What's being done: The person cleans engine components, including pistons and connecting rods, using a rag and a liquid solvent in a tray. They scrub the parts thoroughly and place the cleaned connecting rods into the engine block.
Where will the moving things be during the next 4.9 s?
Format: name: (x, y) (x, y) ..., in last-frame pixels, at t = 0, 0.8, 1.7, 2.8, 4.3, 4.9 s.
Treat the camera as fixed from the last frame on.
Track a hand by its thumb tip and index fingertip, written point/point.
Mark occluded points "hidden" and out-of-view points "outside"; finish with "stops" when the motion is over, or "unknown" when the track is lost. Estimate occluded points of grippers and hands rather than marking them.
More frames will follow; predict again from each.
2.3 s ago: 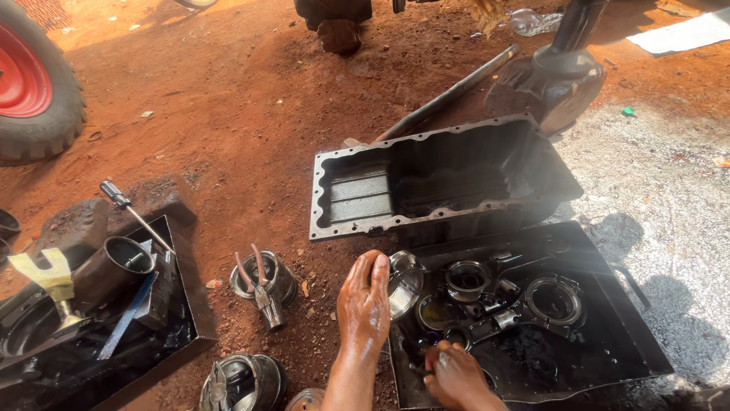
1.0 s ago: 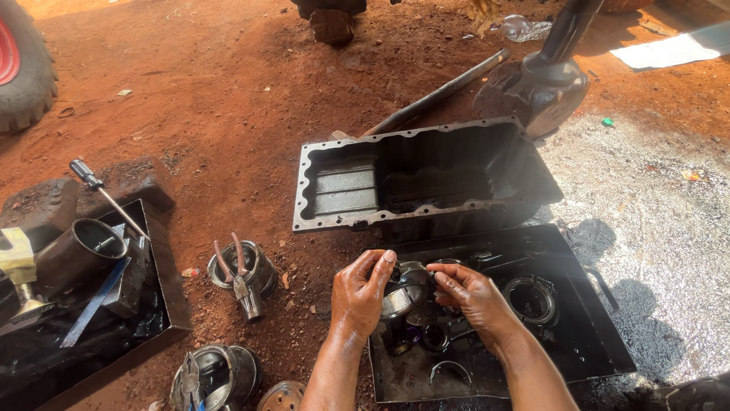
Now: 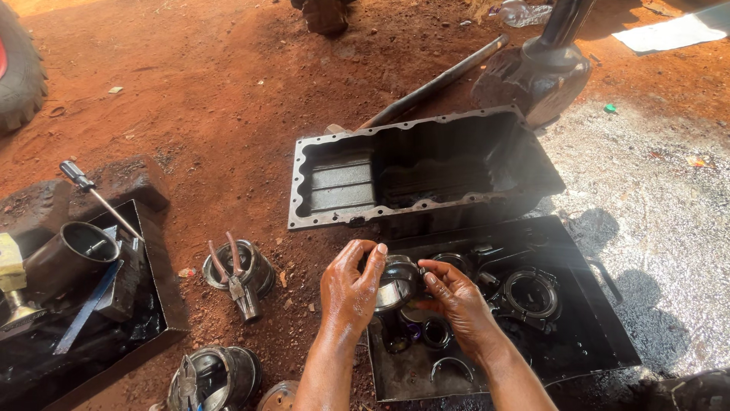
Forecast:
steel connecting rod with cap: (396, 295) (389, 293) (392, 296) (392, 295) (395, 295) (371, 297)
left hand: (384, 246)/(380, 254) (380, 254)/(369, 252) (384, 252)/(376, 247) (384, 253)/(378, 251) (402, 255)/(384, 254) (345, 232)/(344, 239)
right hand: (427, 275)/(418, 268) (426, 277)/(420, 263) (426, 275)/(422, 269) (433, 278)/(423, 265) (434, 264)/(429, 272) (358, 317)/(373, 294)

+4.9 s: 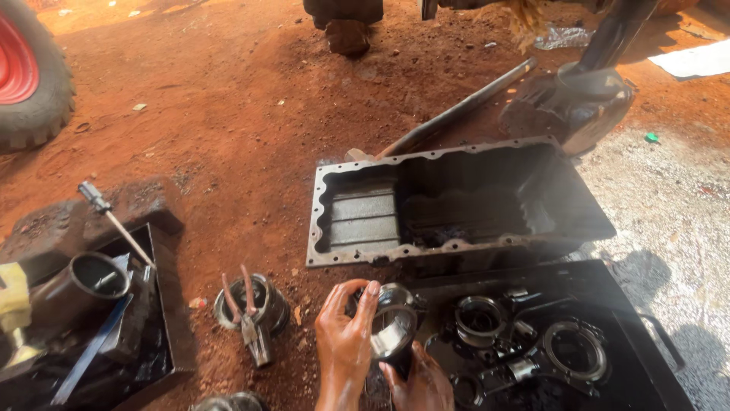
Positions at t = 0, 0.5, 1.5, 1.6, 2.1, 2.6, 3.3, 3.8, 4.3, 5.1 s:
steel connecting rod with cap: (392, 337) (406, 252) (375, 217) (374, 212) stops
left hand: (375, 283)/(372, 288) (326, 292)/(321, 287) (346, 289)/(349, 292) (346, 283)/(350, 284) (435, 293)/(439, 298) (457, 388)/(452, 393) outside outside/(419, 401) (454, 407)/(451, 382) (441, 363)/(417, 363)
right hand: (381, 366)/(397, 339) (396, 262)/(408, 227) (361, 206)/(377, 188) (376, 204)/(389, 191) (565, 312)/(567, 312) (519, 400)/(550, 377) (464, 383)/(484, 363) (537, 393)/(551, 392) (500, 363)/(504, 379) (508, 370)/(500, 390)

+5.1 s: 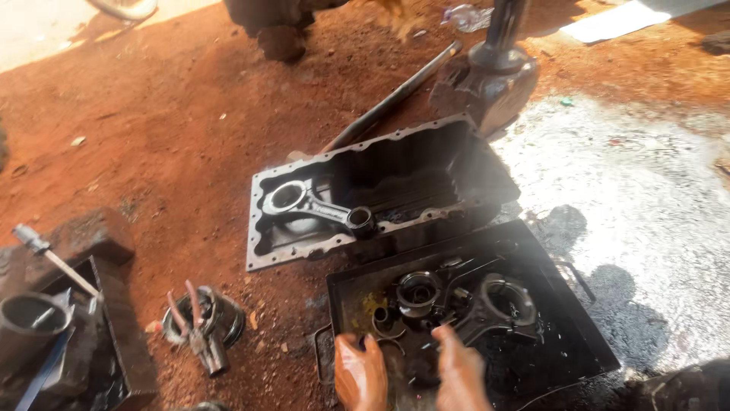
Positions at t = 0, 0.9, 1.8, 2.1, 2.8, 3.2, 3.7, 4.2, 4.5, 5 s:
dark oily connecting rod: (476, 323) (420, 326) (407, 342) (411, 346) (394, 352) (391, 353) stops
connecting rod cap with bolts: (520, 295) (442, 296) (416, 310) (416, 320) (397, 323) (392, 327) (391, 325) (388, 322) (381, 318) (377, 320)
left hand: (375, 333)/(356, 337) (338, 273)/(389, 277) (322, 310)/(347, 312) (332, 312)/(353, 321) (325, 309)/(344, 314) (325, 308)/(342, 314) (325, 306)/(344, 310) (323, 306)/(346, 307) (324, 306)/(344, 306) (318, 312)/(337, 313)
right hand: (440, 329)/(437, 348) (388, 344)/(400, 336) (384, 319)/(403, 303) (349, 374)/(375, 334) (337, 349)/(352, 327) (332, 348)/(347, 330) (340, 356)/(341, 345) (343, 355)/(346, 327) (330, 363)/(334, 327) (346, 349)/(358, 330)

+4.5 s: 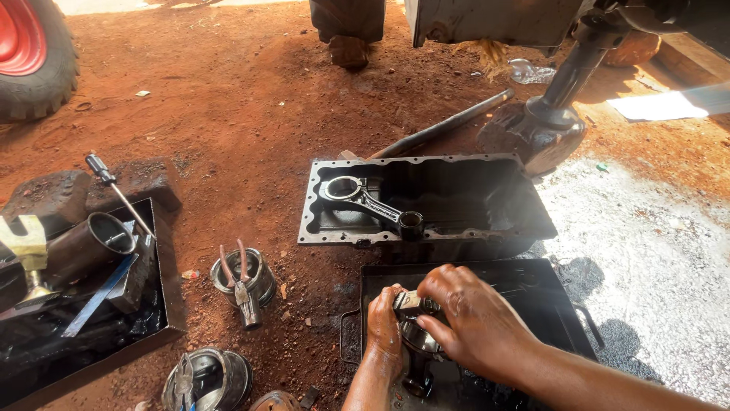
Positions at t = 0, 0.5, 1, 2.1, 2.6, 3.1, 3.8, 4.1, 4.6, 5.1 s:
connecting rod cap with bolts: (429, 311) (425, 312) (425, 312) (428, 309) (428, 309) (435, 310) (449, 315) (452, 312) (459, 319) (462, 318)
left hand: (390, 286)/(405, 290) (385, 289)/(401, 294) (389, 288)/(405, 296) (392, 286)/(407, 292) (394, 286)/(410, 292) (389, 287)/(404, 289) (388, 286)/(404, 292) (393, 284)/(411, 301) (405, 286)/(424, 307) (401, 288)/(419, 306)
right hand: (421, 321)/(424, 295) (428, 315)/(436, 305) (431, 324)/(430, 311) (430, 315)/(433, 307) (431, 318)/(430, 303) (429, 312)/(436, 295) (444, 311)/(447, 296) (449, 299)/(459, 289) (444, 308)/(472, 294) (450, 306)/(478, 280)

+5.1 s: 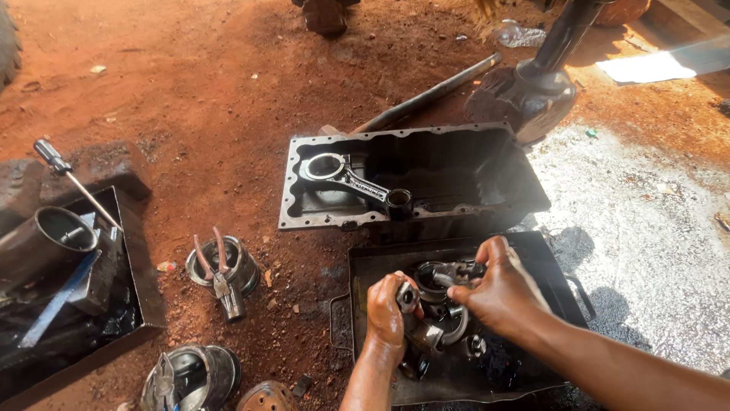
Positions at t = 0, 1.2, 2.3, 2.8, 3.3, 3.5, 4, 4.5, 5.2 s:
dark oily connecting rod: (419, 336) (411, 325) (426, 336) (426, 331) (426, 335) (433, 339) (414, 334) (403, 332) (403, 336)
connecting rod cap with bolts: (463, 304) (522, 344) (536, 337) (536, 337) (536, 337) (536, 337) (532, 330) (533, 330) (536, 339)
curved metal bearing shell: (423, 331) (410, 318) hidden (447, 302) (471, 346) (471, 340) (461, 348) (461, 348) (461, 342)
left hand: (395, 272)/(416, 290) (375, 265)/(396, 282) (402, 273)/(419, 283) (393, 272)/(413, 282) (387, 278)/(410, 291) (399, 280)/(420, 294) (363, 261)/(385, 273) (372, 257)/(351, 278) (376, 284)/(357, 285)
right hand: (448, 290)/(478, 261) (523, 329)/(541, 322) (427, 330)/(433, 304) (431, 331)/(441, 326) (463, 359)/(476, 361) (469, 346)/(476, 348) (523, 339)/(545, 334) (523, 340)/(552, 333) (463, 342)/(473, 320)

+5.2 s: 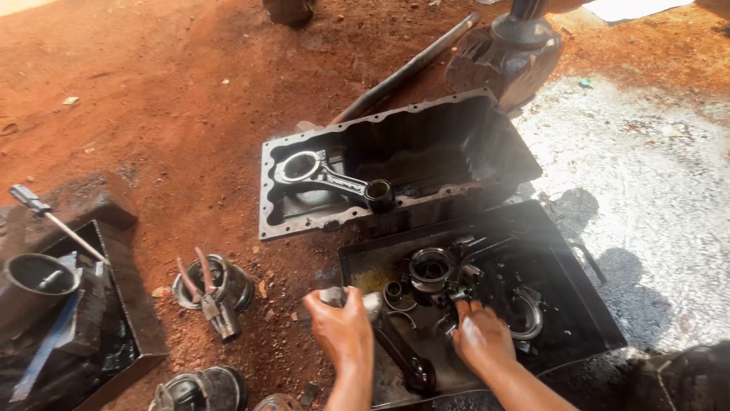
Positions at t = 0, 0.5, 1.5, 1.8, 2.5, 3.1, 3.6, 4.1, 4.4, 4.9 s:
dark oily connecting rod: (388, 337) (380, 348) (375, 326) (381, 327) (372, 316) stops
connecting rod cap with bolts: (530, 315) (530, 315) (524, 317) (530, 314) (499, 301) (479, 310) (474, 317) (469, 314) (467, 313) (468, 303)
curved metal bearing shell: (454, 331) (431, 321) (383, 300) (383, 300) hidden hidden hidden hidden hidden hidden
left hand: (351, 289)/(333, 293) (331, 317)/(313, 322) (338, 285)/(307, 289) (351, 288)/(325, 293) (498, 334)/(462, 304) (458, 312)/(437, 301) (464, 318)/(436, 304) (462, 319)/(428, 301) (461, 322)/(430, 302) (458, 313)/(433, 303)
right hand: (456, 331)/(464, 307) (388, 311)/(395, 301) (528, 305)/(552, 305) (524, 319)/(556, 319) (498, 298)/(514, 286) (476, 308)/(486, 304) (468, 319)/(469, 319) (467, 317)/(482, 312) (466, 318)/(485, 314) (461, 306)/(492, 313)

